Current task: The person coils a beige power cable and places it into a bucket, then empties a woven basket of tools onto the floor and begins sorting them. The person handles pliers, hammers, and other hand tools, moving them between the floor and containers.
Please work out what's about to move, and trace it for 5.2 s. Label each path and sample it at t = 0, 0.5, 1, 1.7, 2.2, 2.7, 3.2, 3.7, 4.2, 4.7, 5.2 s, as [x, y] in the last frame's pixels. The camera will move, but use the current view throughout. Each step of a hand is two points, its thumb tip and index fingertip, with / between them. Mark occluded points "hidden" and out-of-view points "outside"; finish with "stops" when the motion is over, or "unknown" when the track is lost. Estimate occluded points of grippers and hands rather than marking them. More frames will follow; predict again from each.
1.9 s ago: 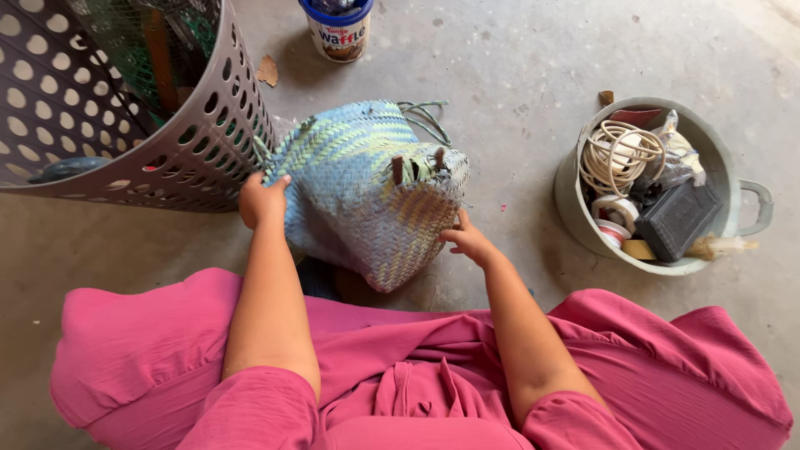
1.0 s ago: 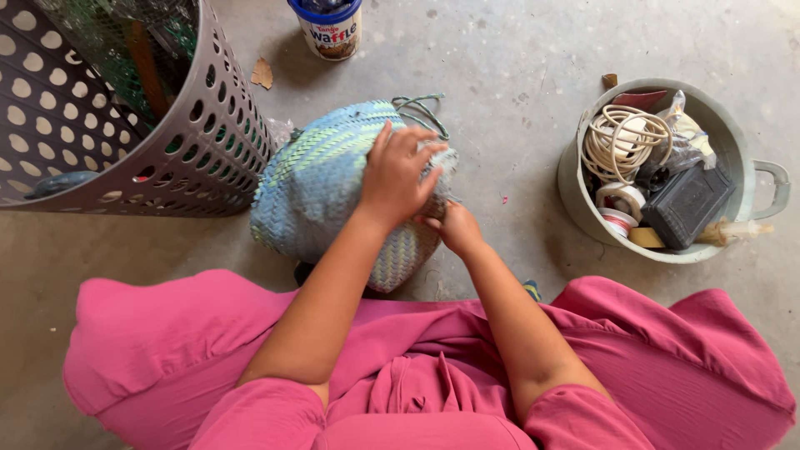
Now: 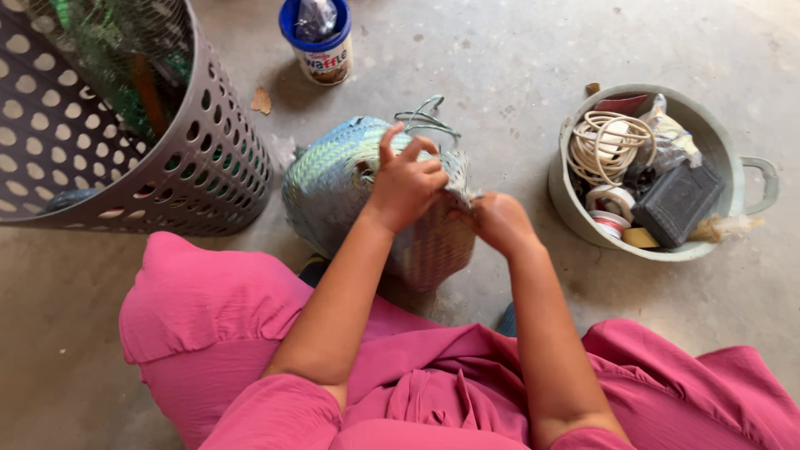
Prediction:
blue-green woven basket: [372, 200] [411, 201] [409, 206] [399, 154] [442, 111] [575, 118] [628, 140] [545, 140] [548, 139] [525, 161] [522, 157]
left hand: [440, 182]/[435, 185] [382, 160]/[380, 153] [373, 168]/[368, 161] [312, 127]/[300, 126] [322, 94]/[293, 80] [421, 156]/[414, 125] [439, 184]/[425, 160] [437, 156]/[424, 163] [412, 139]/[418, 148] [464, 197]/[444, 166] [487, 144]/[490, 136]
right hand: [453, 213]/[471, 212] [468, 177]/[473, 175] [472, 218]/[464, 234] [506, 139]/[499, 143] [616, 114]/[618, 108] [720, 134]/[701, 164] [778, 161]/[762, 196] [616, 179]/[634, 183] [582, 223]/[598, 209] [565, 264]/[568, 253] [617, 249]/[617, 245]

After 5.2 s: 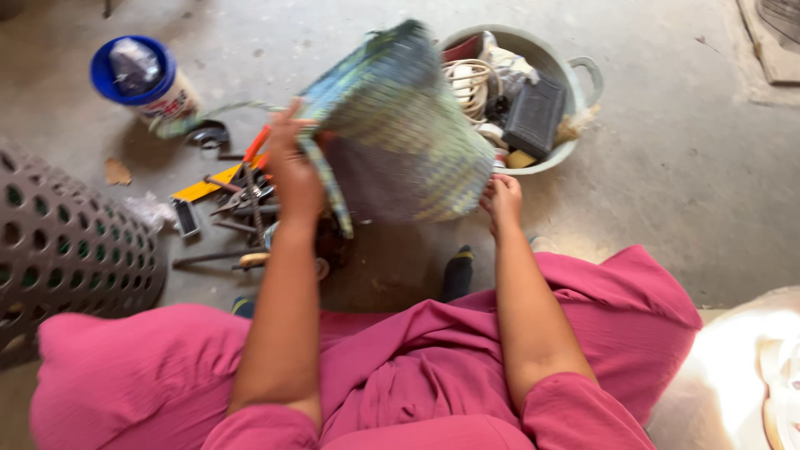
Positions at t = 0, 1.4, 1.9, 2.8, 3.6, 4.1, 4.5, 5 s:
blue-green woven basket: [394, 131] [320, 81] stops
gray two-handled pot of cable and oddments: [512, 100] [495, 83] [500, 79] [548, 112] [608, 148] [601, 131] [622, 145] [660, 160]
left hand: [318, 135]/[316, 127] [419, 91]/[393, 67] [407, 97]/[405, 93] [447, 109]/[446, 100] [511, 149]/[514, 136] [498, 141]/[498, 131] [522, 156]/[522, 144] [509, 119]/[505, 107]
right hand: [495, 180]/[494, 177] [572, 96]/[589, 90] [582, 78]/[607, 75] [642, 120]/[637, 140] [653, 111]/[675, 96] [492, 110]/[508, 113] [523, 116]/[542, 116] [547, 98]/[567, 102]

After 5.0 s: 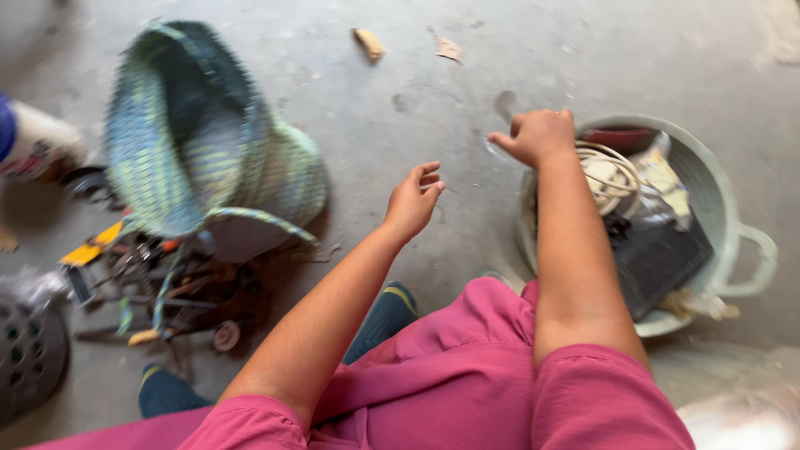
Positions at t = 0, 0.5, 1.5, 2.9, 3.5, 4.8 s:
gray two-handled pot of cable and oddments: [631, 225] [603, 186] stops
dark perforated laundry basket: [28, 356] [28, 356] [28, 356] outside outside [434, 9]
left hand: [439, 184]/[435, 165] [190, 196]/[165, 160] outside unknown
right hand: [491, 142]/[518, 141] [188, 135]/[190, 114] outside outside [363, 169]/[419, 15] outside

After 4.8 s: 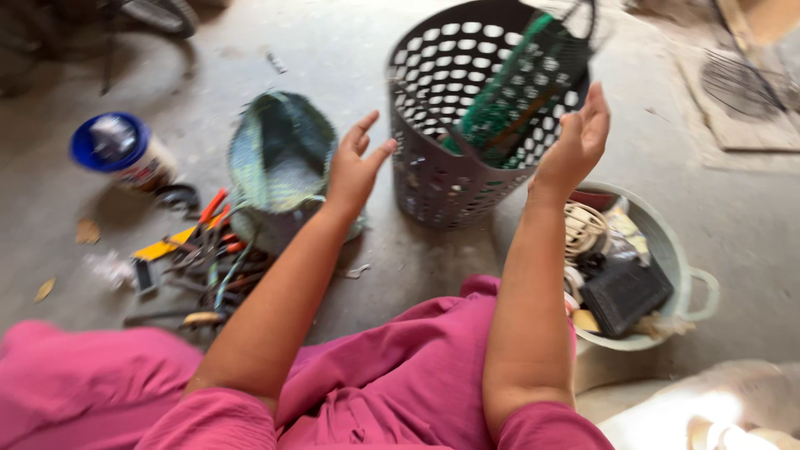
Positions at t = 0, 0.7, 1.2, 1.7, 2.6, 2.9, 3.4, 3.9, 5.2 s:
blue-green woven basket: [285, 169] [279, 186] [281, 185] [285, 140] [321, 177] [302, 167] [310, 165] stops
dark iron crowbar: [169, 315] [169, 315] [169, 315] [169, 315] [169, 315] [169, 315] [169, 315] [169, 315] [138, 288]
left hand: [393, 143]/[375, 112] [233, 243]/[227, 229] [197, 251]/[196, 246] [197, 247]/[202, 241] [191, 249]/[195, 245] [180, 260]/[184, 255] [169, 312]/[167, 308] [209, 319]/[189, 309] [204, 268]/[198, 269]
right hand: [573, 111]/[596, 80] [307, 247]/[303, 220] [305, 183]/[287, 177] [304, 155]/[281, 143] [326, 241]/[327, 229] [288, 216]/[282, 188] [272, 300]/[255, 281] [277, 312]/[264, 286] [264, 303]/[257, 282]

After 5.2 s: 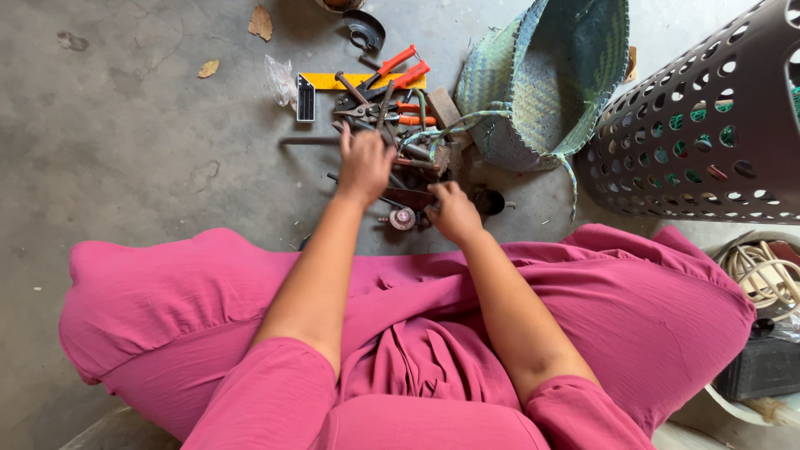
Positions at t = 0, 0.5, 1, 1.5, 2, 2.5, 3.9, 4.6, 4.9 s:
blue-green woven basket: [544, 81] [544, 81] [544, 81] [544, 81] [544, 81] [550, 84] [148, 147] [199, 224] [180, 244]
dark iron crowbar: [335, 141] [435, 198] [390, 211] [474, 140] [644, 232] [560, 230] [320, 258] [342, 271] [344, 290]
left hand: [393, 147]/[383, 143] [413, 109]/[423, 119] [225, 80]/[291, 72] [415, 115]/[435, 152] [514, 178]/[513, 174] [500, 128]/[472, 100] [196, 249]/[155, 239] [178, 261]/[149, 242] [167, 246]/[112, 235]
right hand: [428, 212]/[430, 186] [394, 167]/[406, 140] [432, 208]/[432, 205] [459, 177]/[443, 156] [625, 134]/[611, 130] [580, 157]/[572, 181] [294, 182]/[297, 177] [328, 221]/[328, 206] [326, 212]/[327, 213]

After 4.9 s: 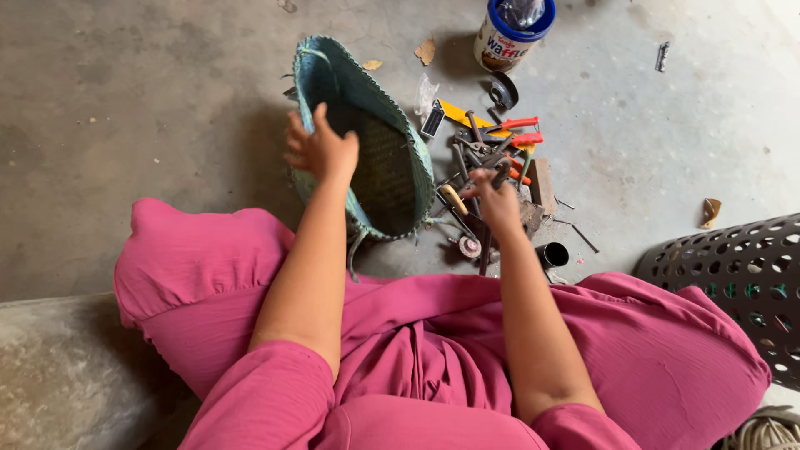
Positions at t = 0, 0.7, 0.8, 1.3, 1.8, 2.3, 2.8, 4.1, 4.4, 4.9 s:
blue-green woven basket: [362, 140] [362, 140] [362, 140] [381, 154] [371, 167] [380, 159] [375, 161] [389, 120] stops
dark iron crowbar: [491, 219] [552, 130] [537, 121] [422, 141] [407, 162] [382, 166] [374, 161] stops
wooden-handled scraper: [460, 206] [460, 206] [460, 206] [460, 206] [460, 206] [460, 206] [460, 206] [460, 206] [486, 203] [497, 213]
left hand: [349, 139]/[322, 111] [432, 115]/[444, 99] [422, 110]/[425, 99] [360, 101]/[353, 87] [318, 142]/[327, 125] [290, 158]/[315, 137] [283, 147]/[306, 124] [511, 150]/[505, 129] [511, 145]/[505, 128] [508, 137]/[505, 125]
right hand: [479, 170]/[473, 174] [618, 78]/[564, 85] [597, 65]/[545, 74] [395, 128]/[402, 126] [377, 149]/[391, 151] [335, 170]/[347, 155] [397, 180]/[403, 165] [473, 209]/[484, 188] [480, 190]/[482, 189] [498, 196]/[495, 192]

